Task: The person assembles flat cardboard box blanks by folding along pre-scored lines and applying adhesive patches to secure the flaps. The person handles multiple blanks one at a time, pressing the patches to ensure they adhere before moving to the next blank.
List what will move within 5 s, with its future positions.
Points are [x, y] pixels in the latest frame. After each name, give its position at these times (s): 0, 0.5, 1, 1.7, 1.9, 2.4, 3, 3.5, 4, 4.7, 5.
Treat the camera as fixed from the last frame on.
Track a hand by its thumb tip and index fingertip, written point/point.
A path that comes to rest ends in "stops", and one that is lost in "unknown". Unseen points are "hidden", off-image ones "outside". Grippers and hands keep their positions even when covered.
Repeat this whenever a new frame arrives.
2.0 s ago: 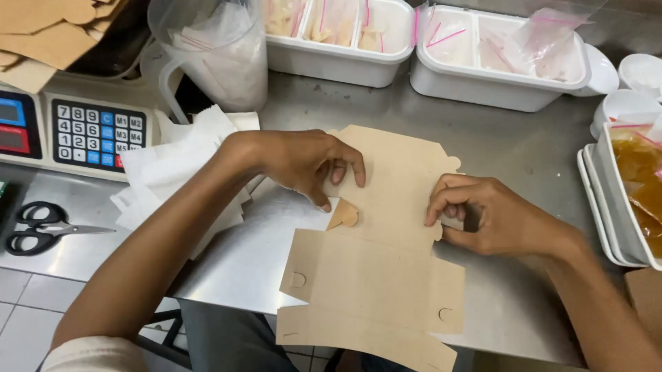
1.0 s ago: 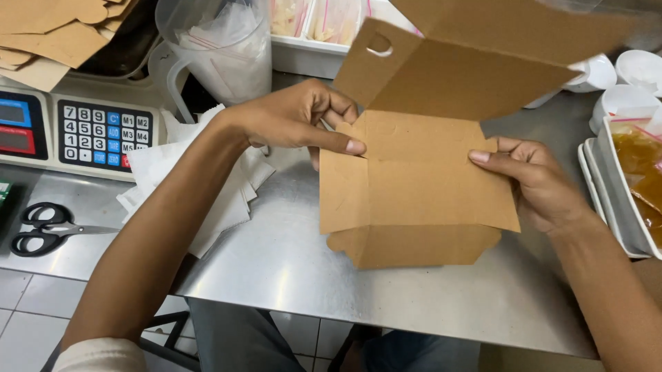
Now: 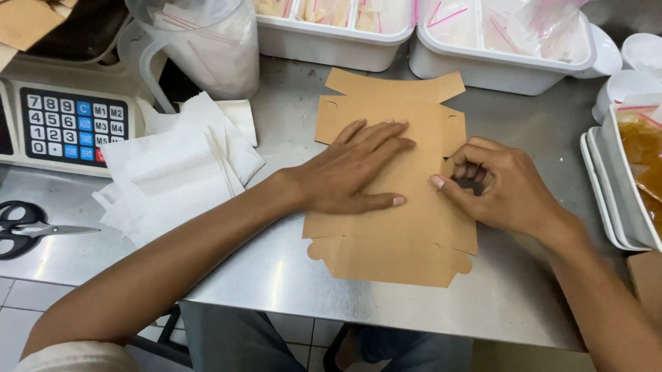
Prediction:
brown die-cut cardboard box blank: [393, 176] [390, 178] [387, 181] [375, 186] stops
left hand: [404, 201]/[413, 146] [403, 204]/[432, 170] [401, 211]/[425, 182] [406, 209]/[411, 192] stops
right hand: [435, 182]/[454, 180] [443, 167]/[433, 170] [440, 168]/[432, 168] [430, 179]/[424, 151] [430, 184]/[422, 151] [421, 207]/[419, 152] [432, 178]/[423, 150] [428, 192]/[423, 151] [433, 176]/[420, 149] [428, 185]/[418, 149] [425, 194]/[419, 149]

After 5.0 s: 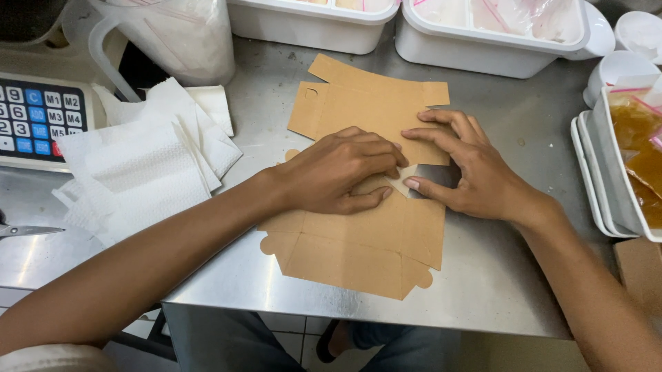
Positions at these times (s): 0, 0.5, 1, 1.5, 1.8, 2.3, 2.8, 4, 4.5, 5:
right hand: [411, 184]/[405, 136] [407, 196]/[402, 139] [417, 171]/[405, 139] [414, 181]/[406, 139] [412, 190]/[405, 140] [410, 195]/[405, 139] [408, 198]/[405, 139] [409, 193]/[404, 140] [419, 168]/[406, 142] [413, 182]/[407, 141]

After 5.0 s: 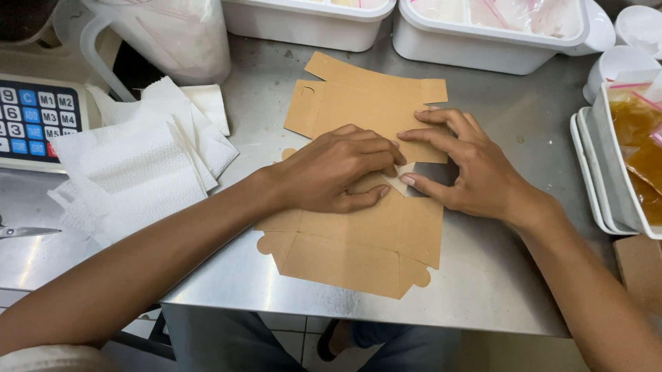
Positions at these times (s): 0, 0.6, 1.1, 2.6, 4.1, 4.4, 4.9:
left hand: [388, 189]/[391, 178] [385, 188]/[391, 178] [385, 187]/[391, 178] [385, 187]/[391, 178] [283, 170]/[291, 155] [287, 179]/[288, 162] [300, 172]/[313, 152]
right hand: [410, 180]/[404, 139] [405, 193]/[401, 141] [414, 166]/[402, 139] [415, 166]/[401, 138] [395, 160]/[378, 142] [345, 143]/[329, 116] [343, 140]/[327, 118]

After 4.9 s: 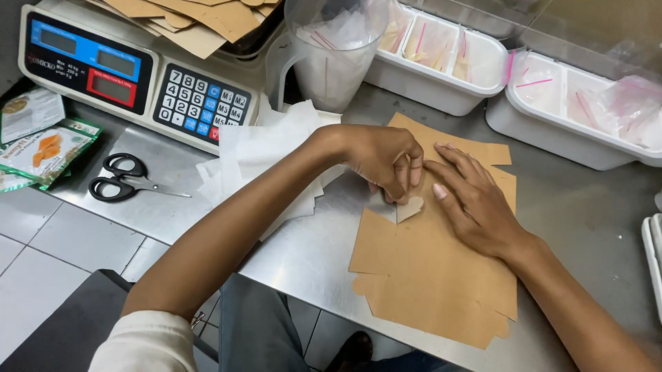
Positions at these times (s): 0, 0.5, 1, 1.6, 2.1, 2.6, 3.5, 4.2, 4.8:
left hand: [399, 204]/[410, 190] [398, 193]/[402, 179] [398, 209]/[404, 186] [395, 219]/[403, 191] [397, 195]/[405, 187] [397, 214]/[405, 192] [396, 219]/[406, 192] [395, 225]/[404, 193] [402, 203]/[403, 183]
right hand: [437, 187]/[423, 164] [416, 213]/[420, 163] stops

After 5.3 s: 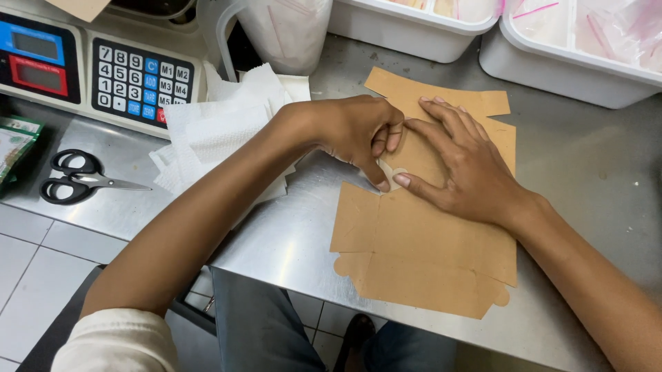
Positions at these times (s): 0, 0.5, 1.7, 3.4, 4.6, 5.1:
brown die-cut cardboard box blank: [428, 188] [429, 189] [429, 188] [433, 190] [432, 190] [463, 181]
left hand: [383, 193]/[384, 153] [389, 168]/[383, 153] [382, 193]/[385, 154] [386, 168]/[389, 151] [373, 190]/[388, 170] [414, 148]/[433, 128]
right hand: [401, 180]/[404, 123] [400, 180]/[405, 124] [400, 179]/[404, 125] [530, 361]/[478, 358] [548, 184]/[492, 159] [545, 188]/[543, 170]

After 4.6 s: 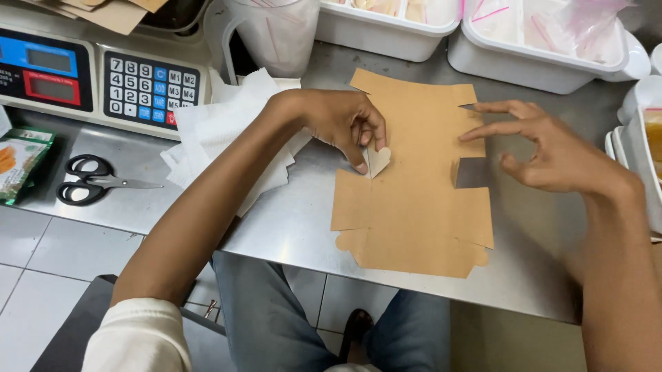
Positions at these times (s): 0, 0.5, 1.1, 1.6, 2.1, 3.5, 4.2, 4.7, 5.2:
brown die-cut cardboard box blank: [414, 170] [438, 158] [417, 122] [423, 168] [418, 178] [379, 197] stops
left hand: [363, 174]/[375, 157] [395, 131]/[410, 113] [368, 109]/[358, 100] [400, 162]/[390, 148] [402, 184]/[389, 163] [431, 186]/[429, 92] [433, 174]/[425, 98] stops
right hand: [510, 159]/[462, 141] [506, 160]/[503, 145] [474, 123]/[471, 128] [470, 160]/[463, 158] [476, 177]/[445, 169] [452, 153]/[452, 153] [457, 160]/[457, 165] [440, 186]/[445, 188] [435, 194]/[439, 194]

